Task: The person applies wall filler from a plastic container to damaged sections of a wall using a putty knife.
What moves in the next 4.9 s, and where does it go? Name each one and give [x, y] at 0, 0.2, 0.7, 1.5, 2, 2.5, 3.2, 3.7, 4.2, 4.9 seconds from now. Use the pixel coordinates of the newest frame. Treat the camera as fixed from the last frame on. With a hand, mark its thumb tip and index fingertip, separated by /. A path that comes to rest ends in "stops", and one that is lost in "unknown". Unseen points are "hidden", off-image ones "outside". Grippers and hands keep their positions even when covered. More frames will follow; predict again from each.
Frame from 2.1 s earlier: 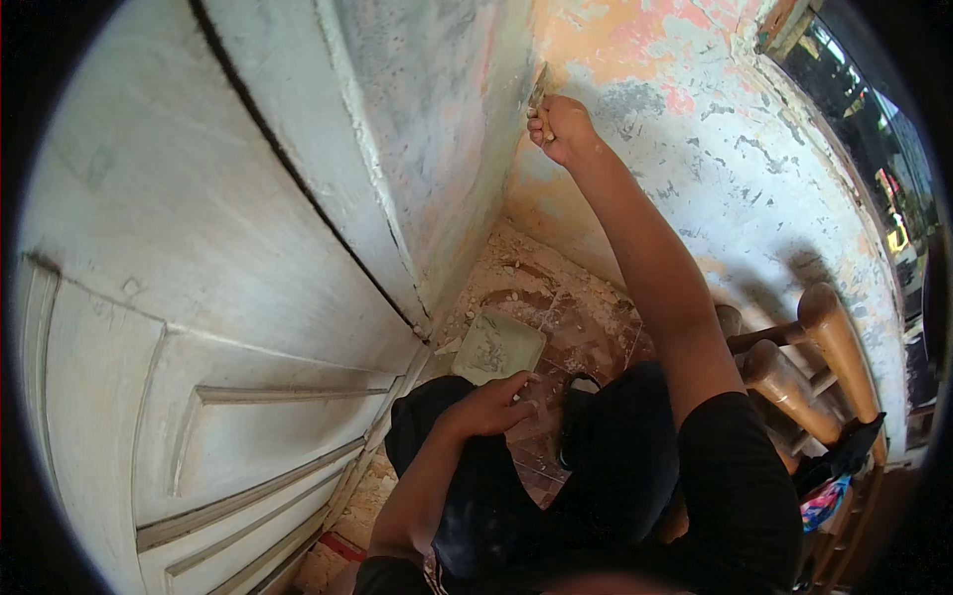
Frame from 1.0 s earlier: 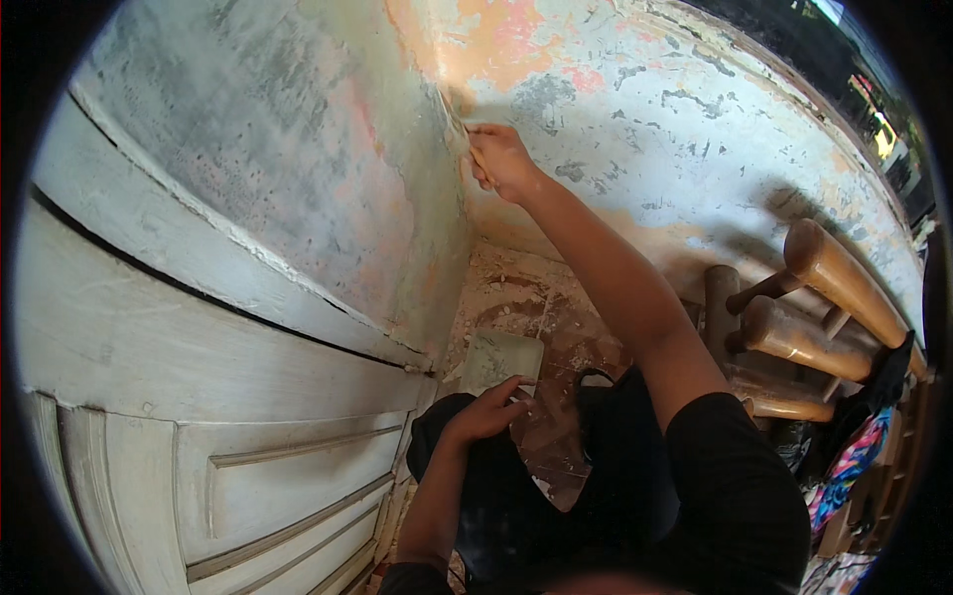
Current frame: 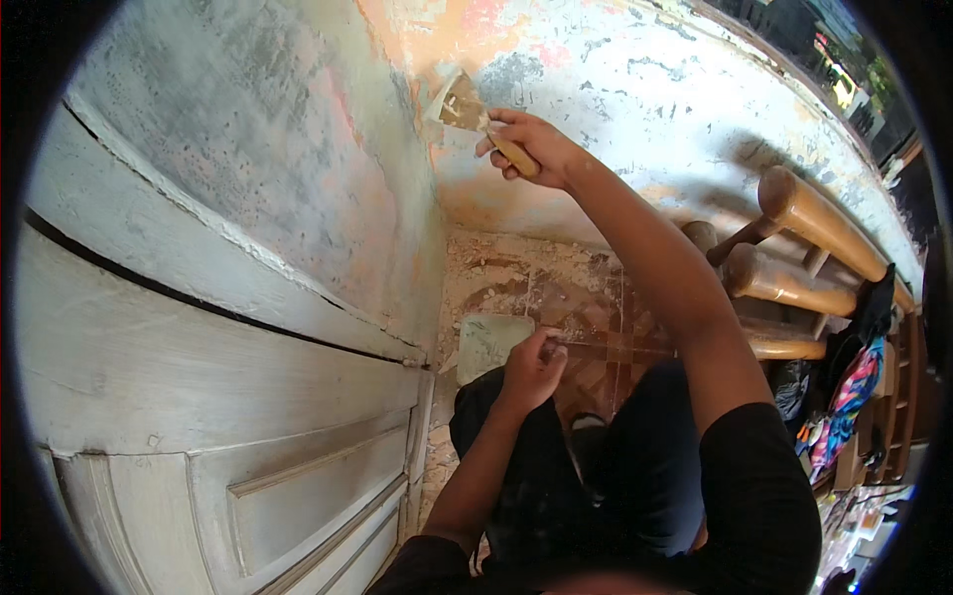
putty knife with wooden handle: [482, 125] [499, 128] [510, 167] [532, 169] [458, 236] [438, 253] [422, 274] [422, 268] [430, 267] [414, 299]
left hand: [566, 351]/[564, 340] [538, 344]/[536, 335] [312, 404]/[284, 394] [297, 360]/[252, 337] [283, 362]/[245, 336] [300, 367]/[249, 345] [288, 371]/[228, 356] [285, 379]/[224, 360] [299, 366]/[253, 340] [302, 369]/[231, 352]
right hand: [491, 128]/[479, 117] [514, 132]/[502, 122] [525, 171]/[504, 170] [542, 191]/[532, 168] [463, 239]/[461, 227] [442, 267]/[440, 249] [422, 295]/[425, 273] [423, 290]/[424, 272] [427, 291]/[429, 277] [416, 321]/[416, 297]

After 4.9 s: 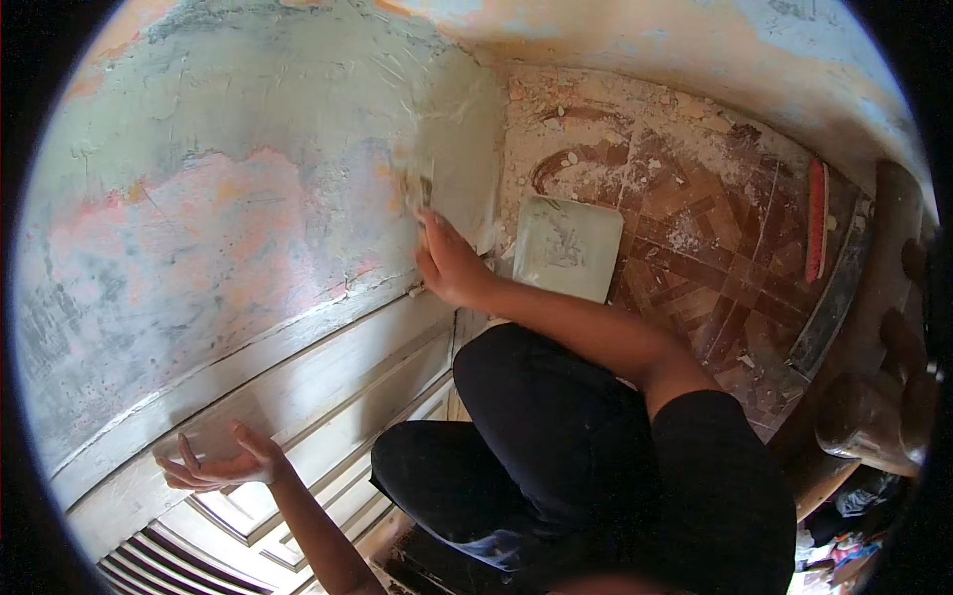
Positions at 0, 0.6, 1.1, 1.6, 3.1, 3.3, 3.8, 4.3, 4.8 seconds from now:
putty knife with wooden handle: [421, 208] [436, 207] [431, 141] [441, 122] [609, 250] [612, 244] [491, 105] [462, 147] [460, 128]
right hand: [426, 239]/[424, 205] [439, 233]/[437, 200] [431, 185]/[430, 157] [442, 161]/[441, 135] [628, 241]/[612, 236] [633, 241]/[616, 238] [495, 147]/[490, 120] [450, 197]/[461, 155] [456, 177]/[464, 139]

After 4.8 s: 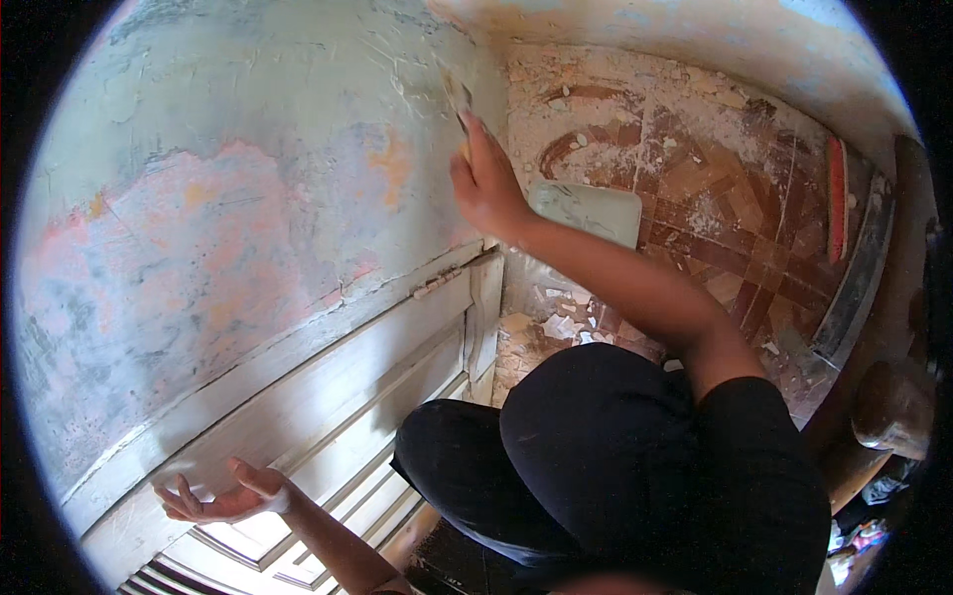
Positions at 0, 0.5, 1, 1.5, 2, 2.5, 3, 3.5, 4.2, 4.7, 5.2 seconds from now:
putty knife with wooden handle: [460, 110] [524, 101] [427, 97] [482, 132] [423, 164] [423, 78] [476, 124] [439, 210] [444, 174] [445, 138] [454, 127]
right hand: [458, 164]/[465, 122] [531, 142]/[529, 107] [443, 132]/[432, 95] [490, 180]/[481, 143] [425, 215]/[420, 175] [423, 119]/[426, 84] [476, 170]/[475, 133] [449, 243]/[444, 233] [460, 209]/[445, 167] [450, 185]/[446, 144] [459, 172]/[462, 131]

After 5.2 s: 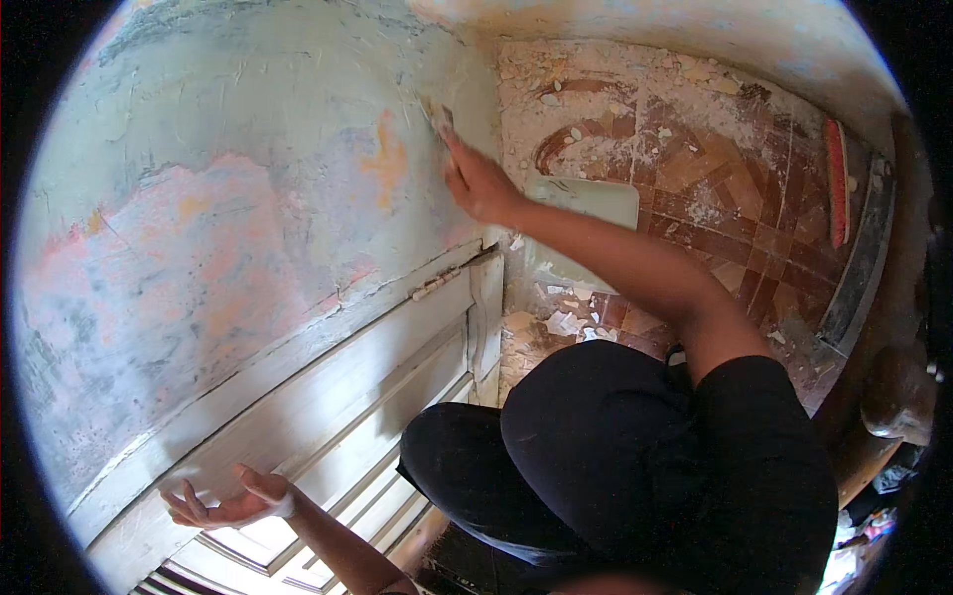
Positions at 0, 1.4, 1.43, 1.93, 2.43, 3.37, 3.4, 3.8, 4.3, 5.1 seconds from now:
putty knife with wooden handle: [444, 128] [573, 180] [576, 177] [627, 218] [621, 205] [594, 247] [596, 246] [587, 246] [597, 222] [447, 109]
left hand: [230, 467]/[184, 481] [232, 465]/[182, 480] [232, 464]/[182, 480] [235, 492]/[214, 516] [577, 273]/[594, 257] [563, 278]/[588, 261] [565, 277]/[590, 260] [565, 276]/[589, 259] [560, 282]/[587, 267] [433, 464]/[426, 437]
right hand: [451, 173]/[451, 132] [586, 200]/[578, 168] [600, 202]/[592, 171] [654, 218]/[632, 203] [627, 194]/[614, 186] [595, 244]/[590, 234] [594, 246]/[590, 236] [589, 238]/[590, 235] [623, 206]/[611, 204] [461, 156]/[464, 113]

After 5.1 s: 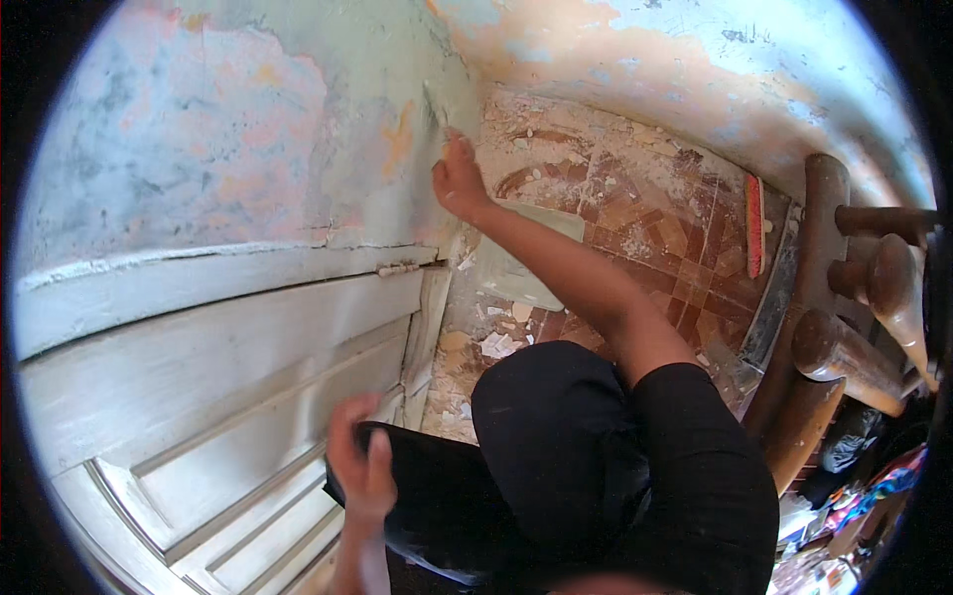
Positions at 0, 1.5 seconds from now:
putty knife with wooden handle: [444, 125] [467, 148]
left hand: [383, 429]/[376, 404] [396, 489]/[383, 465]
right hand: [443, 166]/[456, 132] [447, 176]/[467, 147]

